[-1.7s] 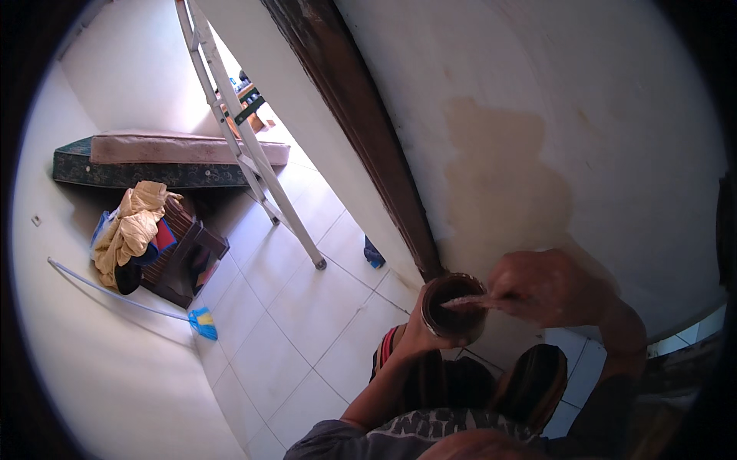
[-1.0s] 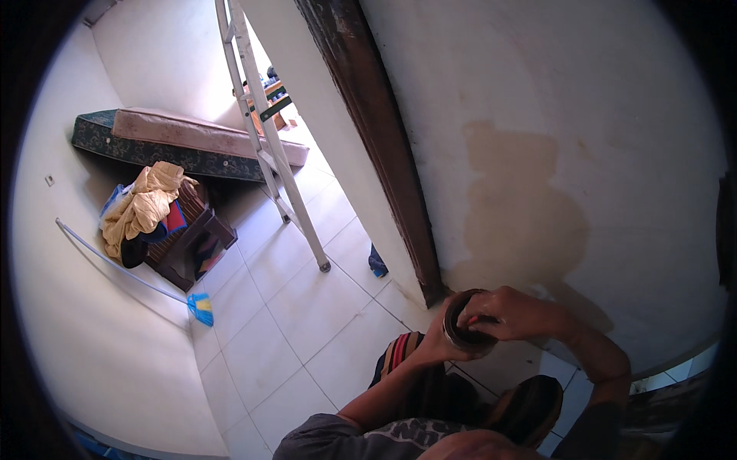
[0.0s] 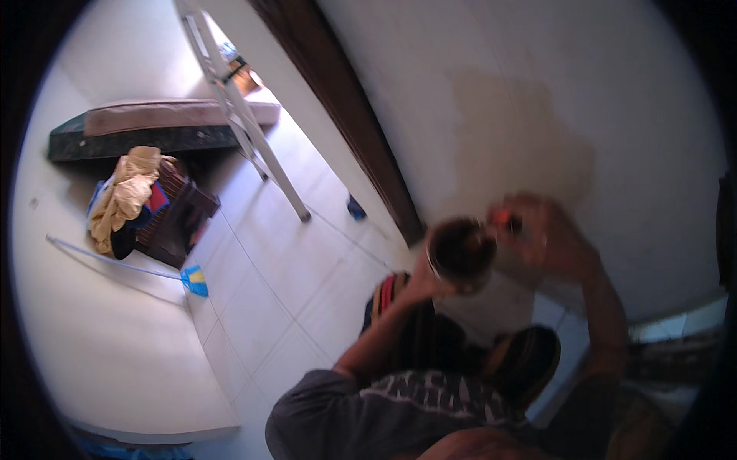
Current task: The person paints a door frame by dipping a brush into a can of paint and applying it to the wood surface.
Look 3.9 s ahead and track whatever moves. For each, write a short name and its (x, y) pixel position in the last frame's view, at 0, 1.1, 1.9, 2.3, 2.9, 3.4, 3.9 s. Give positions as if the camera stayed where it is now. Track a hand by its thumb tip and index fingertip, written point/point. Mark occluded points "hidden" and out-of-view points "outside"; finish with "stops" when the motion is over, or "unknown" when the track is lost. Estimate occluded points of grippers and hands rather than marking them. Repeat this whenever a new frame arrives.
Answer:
green paint can: (461, 254) (429, 231) (379, 206) (377, 191) (394, 159) (336, 59) (356, 129)
paintbrush with orange-tipped handle: (489, 228) (465, 210) (440, 173) (436, 162) (444, 94) outside outside
left hand: (467, 291)/(458, 223) (447, 268)/(416, 207) (424, 227)/(353, 187) (419, 213)/(353, 172) (421, 176)/(370, 140) (363, 62)/(316, 45) (385, 141)/(334, 111)
right hand: (493, 236)/(493, 221) (487, 233)/(481, 218) (470, 178)/(462, 160) (452, 176)/(450, 156) (463, 88)/(461, 83) outside outside

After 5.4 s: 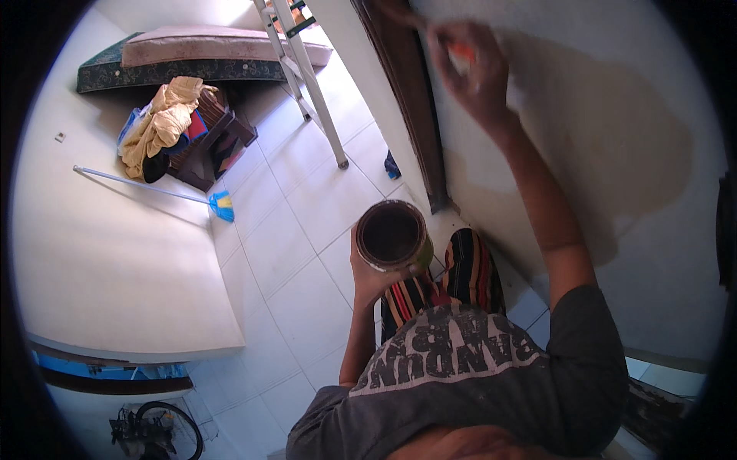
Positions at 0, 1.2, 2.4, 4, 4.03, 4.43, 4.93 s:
green paint can: (391, 237) (407, 234) stops
paintbrush with orange-tipped handle: (421, 26) (437, 26) hidden outside outside outside (445, 94)
left hand: (418, 265)/(376, 215) (431, 267)/(392, 210) stops
right hand: (432, 41)/(440, 35) (425, 25)/(437, 18) unknown

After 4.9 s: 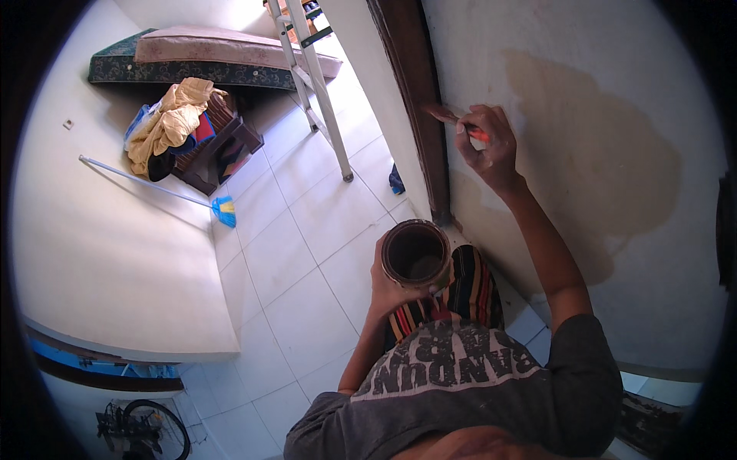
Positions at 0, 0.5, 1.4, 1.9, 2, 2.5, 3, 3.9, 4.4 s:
green paint can: (416, 254) (417, 256) (420, 219) (428, 237) (421, 231) (400, 222) (416, 221) (418, 209) (431, 219)
paintbrush with orange-tipped handle: (456, 122) (460, 41) (487, 173) (442, 231) (433, 226) (414, 205) (425, 207) (417, 189) (433, 199)
left hand: (437, 286)/(401, 229) (438, 288)/(401, 231) (443, 248)/(399, 196) (451, 266)/(414, 209) (444, 262)/(403, 205) (421, 250)/(384, 202) (433, 253)/(404, 199) (438, 241)/(401, 184) (446, 252)/(415, 190)
right hand: (455, 123)/(462, 115) (458, 46)/(471, 44) (516, 153)/(514, 133) (450, 236)/(438, 226) (441, 230)/(430, 221) (423, 205)/(416, 189) (431, 204)/(432, 189) (421, 194)/(421, 177) (439, 199)/(440, 184)

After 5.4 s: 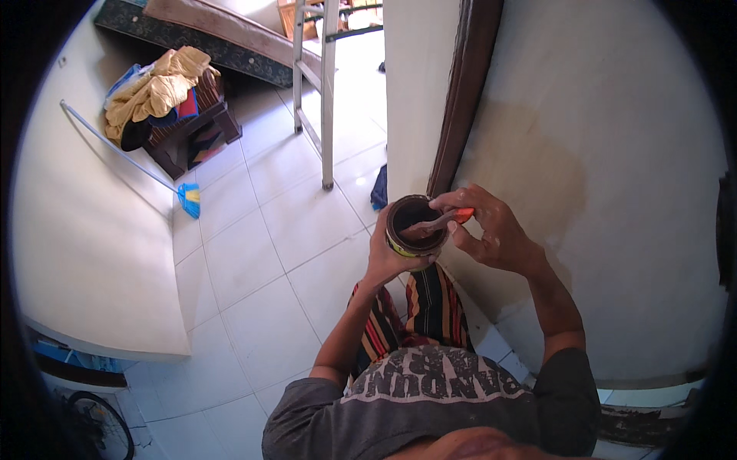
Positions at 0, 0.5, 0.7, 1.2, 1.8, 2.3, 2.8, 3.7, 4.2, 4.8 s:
green paint can: (416, 227) (449, 196) (455, 186) (460, 158) (466, 120) (456, 129) (444, 151) (430, 177) (428, 185) (428, 190)
paintbrush with orange-tipped handle: (439, 222) (489, 165) (506, 151) (516, 111) (532, 53) (519, 43) (500, 98) (512, 47) outside (522, 19)
left hand: (432, 255)/(404, 201) (468, 216)/(434, 162) (474, 205)/(439, 151) (480, 172)/(444, 126) (490, 132)/(446, 89) (480, 143)/(439, 98) (467, 166)/(427, 120) (453, 194)/(415, 146) (450, 202)/(412, 153) (451, 209)/(415, 159)
right hand: (454, 222)/(445, 210) (505, 163)/(507, 148) (527, 142)/(528, 133) (530, 113)/(536, 101) (546, 51)/(555, 45) (520, 52)/(531, 45) (504, 104)/(513, 99) (512, 45)/(526, 45) outside (518, 20)/(535, 16)

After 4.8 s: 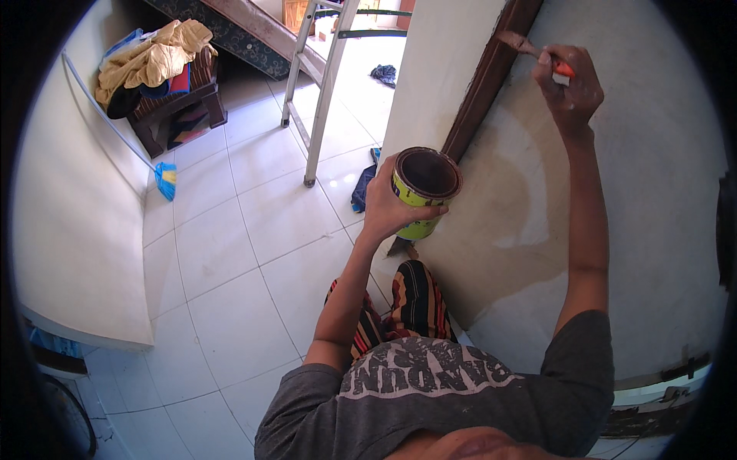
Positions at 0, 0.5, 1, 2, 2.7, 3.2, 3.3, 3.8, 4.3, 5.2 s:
green paint can: (423, 190) (422, 195) (423, 197) (423, 198) (429, 203) stops
paintbrush with orange-tipped handle: (536, 52) (546, 18) (551, 7) (541, 17) (555, 10) outside outside outside outside hidden
left hand: (443, 208)/(413, 160) (441, 213)/(411, 164) (444, 215)/(414, 166) (440, 218)/(413, 168) (447, 224)/(420, 172) stops
right hand: (531, 52)/(546, 51) (535, 19)/(551, 20) (558, 3)/(567, 5) (533, 21)/(547, 21) (557, 1)/(566, 2) outside outside outside outside unknown

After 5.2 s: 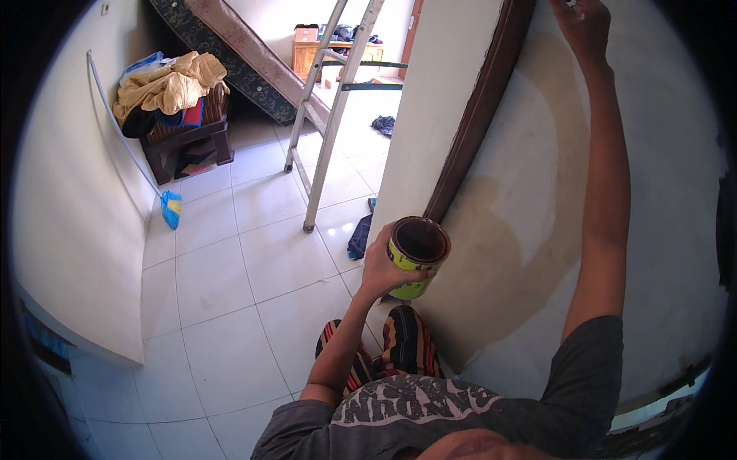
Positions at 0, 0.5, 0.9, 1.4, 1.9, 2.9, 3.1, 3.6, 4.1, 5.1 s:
paintbrush with orange-tipped handle: hidden hidden hidden hidden hidden hidden hidden (536, 11) outside (514, 69)
right hand: outside outside outside outside outside outside outside (538, 9)/(545, 6) outside (509, 74)/(519, 66)

